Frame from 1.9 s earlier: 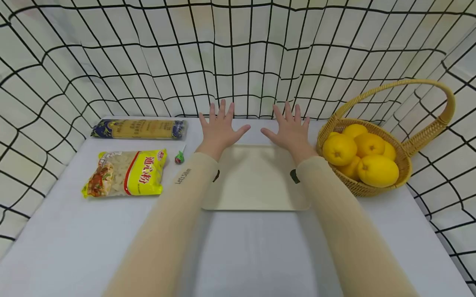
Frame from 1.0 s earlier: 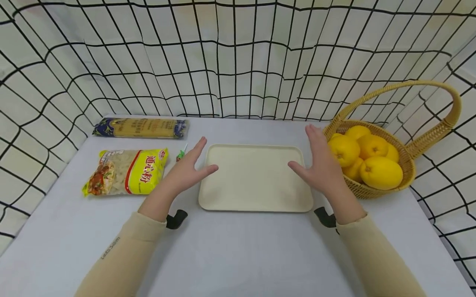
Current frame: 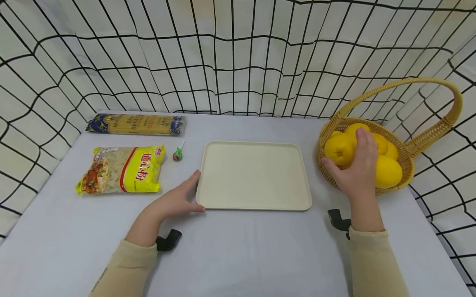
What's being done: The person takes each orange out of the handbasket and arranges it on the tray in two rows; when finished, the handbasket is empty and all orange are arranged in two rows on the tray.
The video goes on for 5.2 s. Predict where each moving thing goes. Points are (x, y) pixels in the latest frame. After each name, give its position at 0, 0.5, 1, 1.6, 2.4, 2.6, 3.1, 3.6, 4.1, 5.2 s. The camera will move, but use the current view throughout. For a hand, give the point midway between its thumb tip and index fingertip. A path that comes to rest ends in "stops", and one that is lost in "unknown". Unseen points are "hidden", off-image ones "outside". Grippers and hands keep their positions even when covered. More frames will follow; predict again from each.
yellow orange: (340, 148) (340, 148) (340, 148) (336, 147) (333, 144) (327, 143) (296, 138) (262, 134) (230, 139) (213, 143)
right hand: (330, 144) (329, 144) (325, 146) (328, 147) (326, 145) (322, 147) (292, 139) (257, 133) (224, 137) (206, 138)

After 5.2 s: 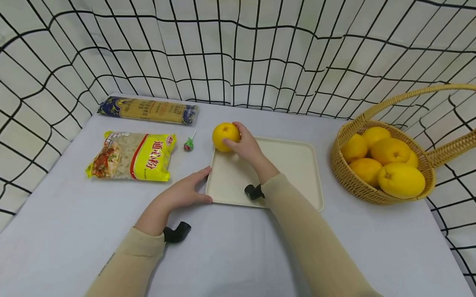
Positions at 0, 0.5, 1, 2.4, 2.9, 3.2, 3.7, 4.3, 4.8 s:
yellow orange: (402, 180) (402, 180) (402, 180) (402, 180) (398, 177) (399, 176) (397, 177) (399, 172) (385, 162)
right hand: (220, 131) (222, 128) (225, 129) (385, 151) (387, 159) (386, 164) (383, 167) (381, 160) (374, 156)

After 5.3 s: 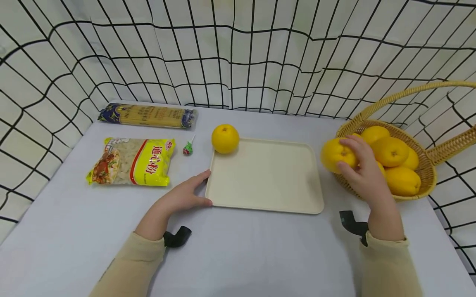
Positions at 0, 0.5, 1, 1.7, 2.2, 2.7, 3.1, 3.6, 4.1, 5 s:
yellow orange: (339, 155) (307, 143) (273, 135) (253, 137) stops
right hand: (327, 151) (295, 140) (265, 132) (246, 133) (245, 135) (246, 136) (257, 135) (302, 137) (353, 132) (384, 140)

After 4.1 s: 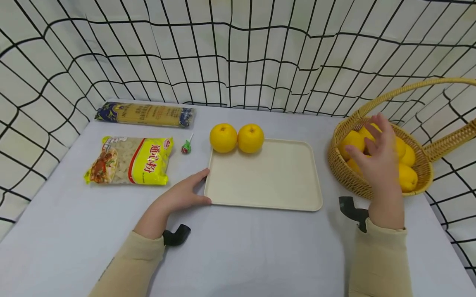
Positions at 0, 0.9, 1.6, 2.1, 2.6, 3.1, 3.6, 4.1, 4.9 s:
yellow orange: (397, 148) (397, 148) (386, 147) (385, 147) (386, 148) (389, 147) (398, 141) (410, 139) (342, 128)
right hand: (351, 129) (381, 137) (380, 140) (378, 142) (379, 142) (383, 140) (393, 138) (406, 134) (334, 124)

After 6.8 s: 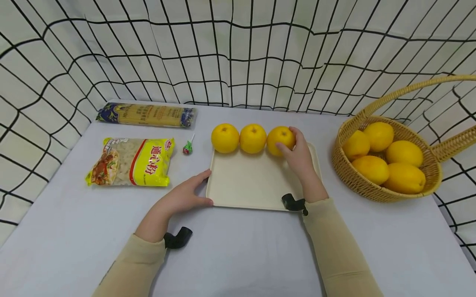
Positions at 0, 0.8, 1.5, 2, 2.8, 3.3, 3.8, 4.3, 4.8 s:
yellow orange: (370, 169) (370, 169) (370, 169) (370, 169) (370, 169) (370, 168) (373, 164) (386, 157) (365, 152)

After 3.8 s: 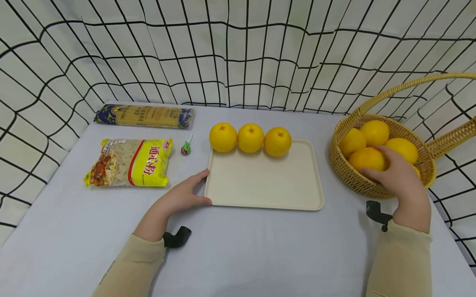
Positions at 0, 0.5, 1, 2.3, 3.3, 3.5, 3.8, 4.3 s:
yellow orange: (367, 161) (379, 154) (359, 148) (312, 142) (310, 142) stops
right hand: (357, 154) (371, 146) (352, 145) (303, 136) (301, 139) stops

